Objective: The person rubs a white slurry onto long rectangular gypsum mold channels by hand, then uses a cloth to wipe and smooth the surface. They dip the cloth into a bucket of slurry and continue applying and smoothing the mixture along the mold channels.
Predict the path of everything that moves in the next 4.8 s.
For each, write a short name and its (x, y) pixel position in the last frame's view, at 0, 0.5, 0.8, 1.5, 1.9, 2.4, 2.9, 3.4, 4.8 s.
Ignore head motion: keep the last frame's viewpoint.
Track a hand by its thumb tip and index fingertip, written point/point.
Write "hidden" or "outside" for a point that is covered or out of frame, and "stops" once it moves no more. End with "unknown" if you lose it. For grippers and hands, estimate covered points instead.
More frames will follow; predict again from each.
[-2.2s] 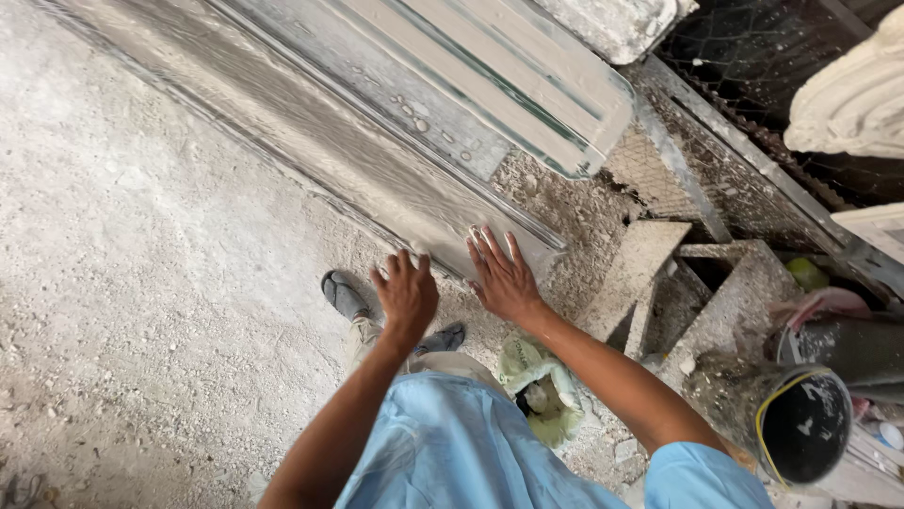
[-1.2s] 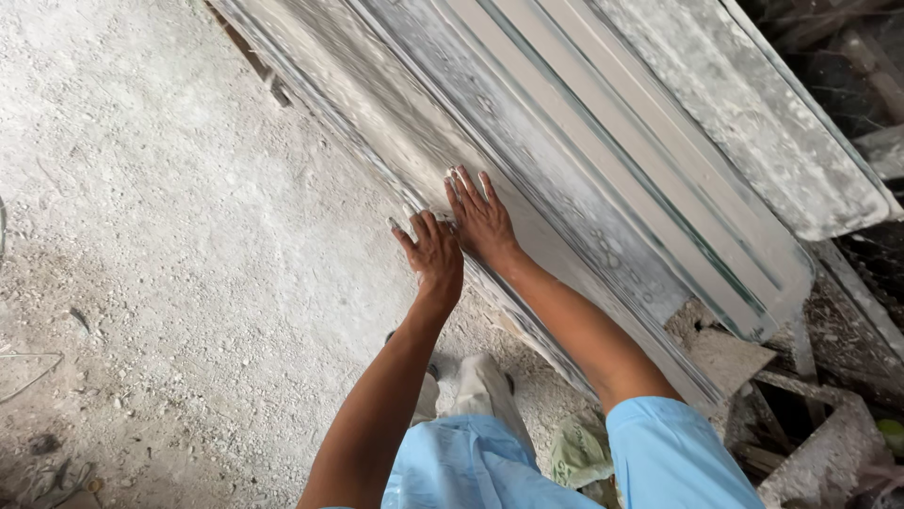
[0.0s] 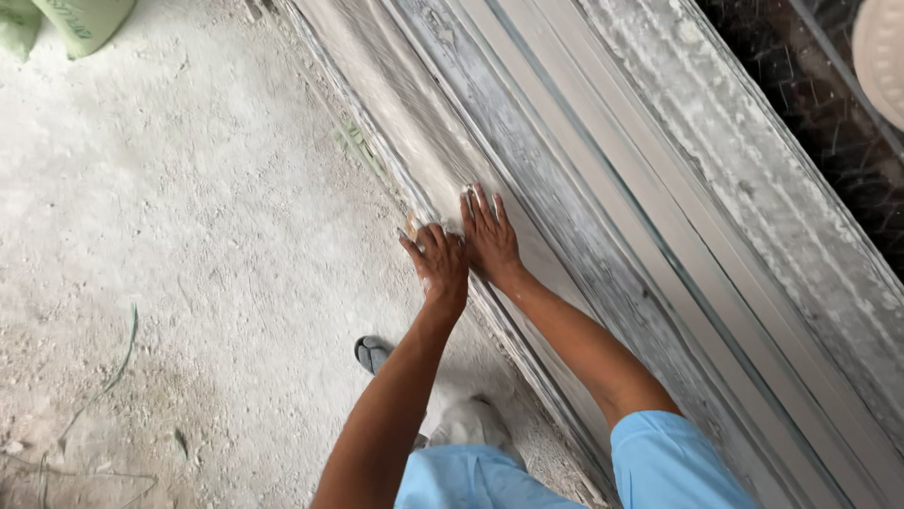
left hand: (453, 245)/(443, 236) (365, 132)/(359, 113) (314, 69)/(309, 46) outside outside outside outside outside outside
right hand: (456, 235)/(466, 192) (376, 111)/(378, 67) (324, 41)/outside outside outside outside outside outside (364, 49)/(396, 33)

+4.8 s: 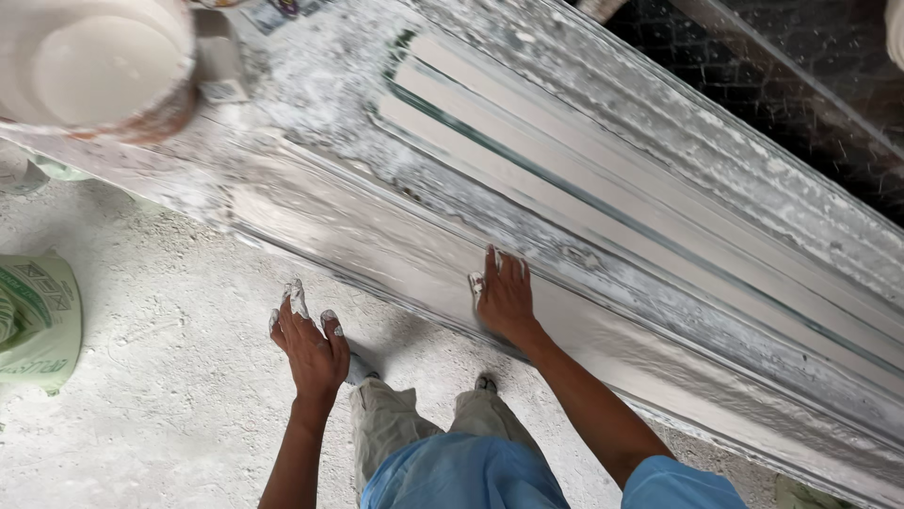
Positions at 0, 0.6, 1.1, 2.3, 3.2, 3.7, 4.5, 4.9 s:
left hand: (331, 318)/(308, 301) (628, 467)/(616, 457) outside outside outside outside outside outside
right hand: (478, 282)/(493, 247) (701, 368)/(711, 335) (819, 387)/(827, 360) outside outside outside (859, 445)/(875, 428) (748, 418)/(759, 399)

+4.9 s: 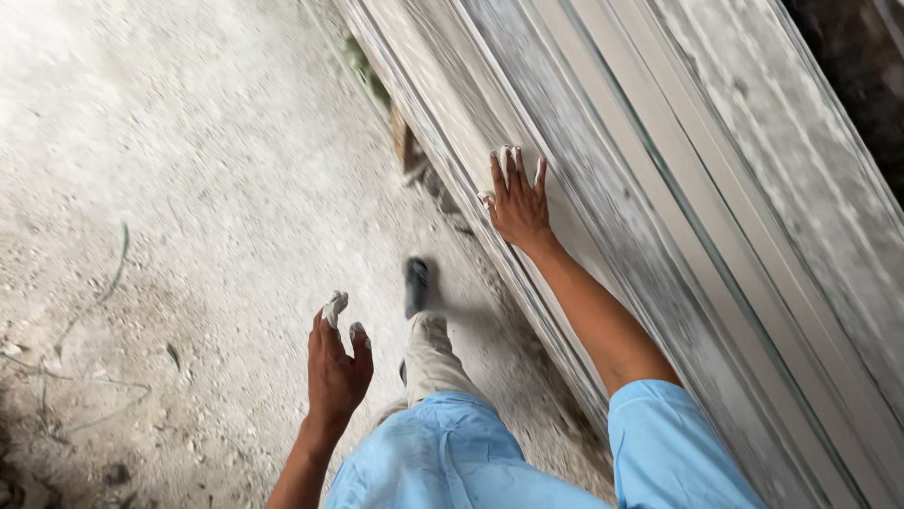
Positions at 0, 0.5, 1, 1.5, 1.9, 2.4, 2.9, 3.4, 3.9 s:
left hand: (358, 325)/(340, 296) (231, 102)/(210, 75) outside outside outside outside outside (386, 88)/(371, 50) (524, 344)/(512, 312)
right hand: (484, 194)/(494, 148) (365, 5)/outside outside outside outside outside outside (497, 116)/(497, 79) (626, 307)/(628, 273)

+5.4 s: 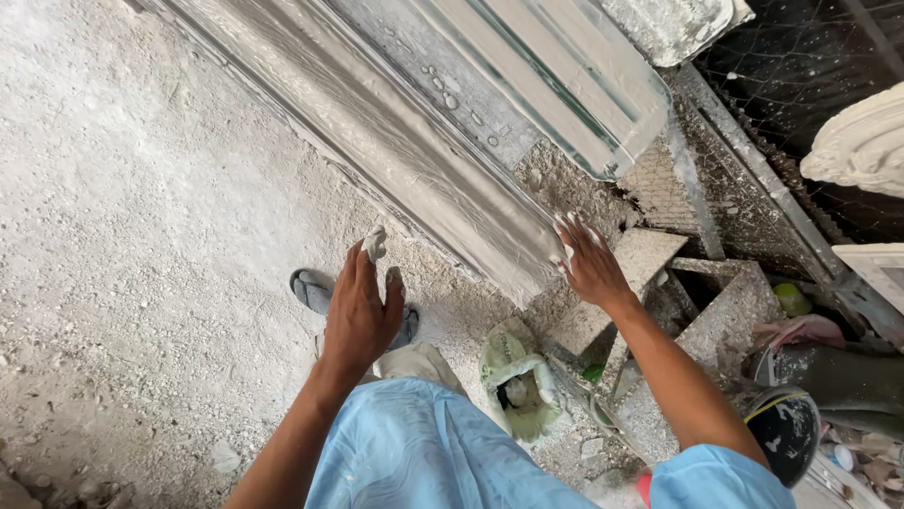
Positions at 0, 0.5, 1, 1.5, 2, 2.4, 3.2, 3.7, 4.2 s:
left hand: (395, 272)/(376, 242) (399, 256)/(379, 230) (191, 153)/(158, 122) outside outside outside outside outside outside
right hand: (564, 260)/(560, 221) (558, 187)/(548, 213) (444, 109)/(436, 133) outside outside outside outside unknown

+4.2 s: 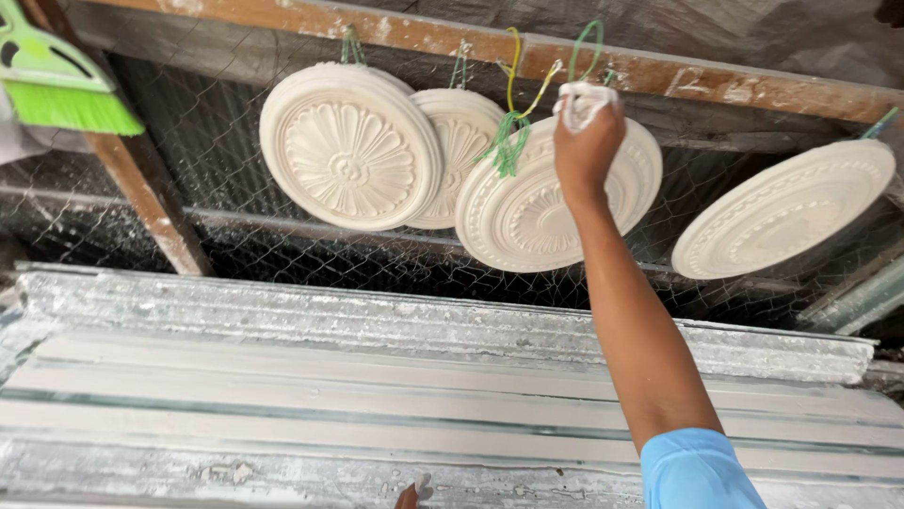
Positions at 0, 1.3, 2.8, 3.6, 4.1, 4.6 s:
green string loop: (585, 54) outside outside outside outside outside
left hand: (432, 473)/(416, 450) outside outside outside outside outside
right hand: (565, 98)/(574, 92) outside outside outside/(68, 502) outside outside

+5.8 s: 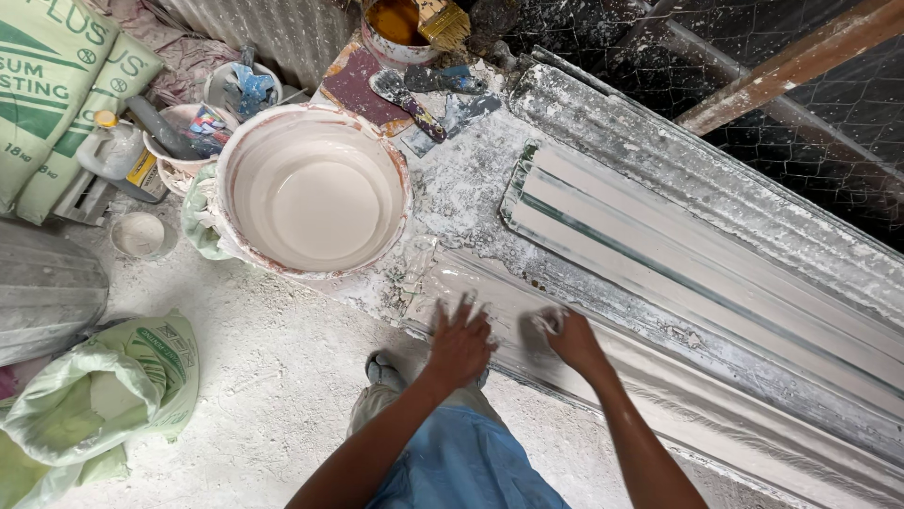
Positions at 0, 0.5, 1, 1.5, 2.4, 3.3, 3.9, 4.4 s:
left hand: (492, 341)/(482, 324) (436, 314)/(428, 293) (441, 313)/(429, 289) (435, 318)/(427, 295) (432, 313)/(424, 294) (441, 309)/(430, 282) (411, 327)/(407, 307) (410, 322)/(407, 303)
right hand: (539, 327)/(538, 319) (443, 270)/(446, 251) (441, 260)/(450, 255) (451, 282)/(441, 263) (457, 294)/(446, 265) (451, 289)/(449, 270) (448, 321)/(451, 297) (433, 312)/(436, 295)

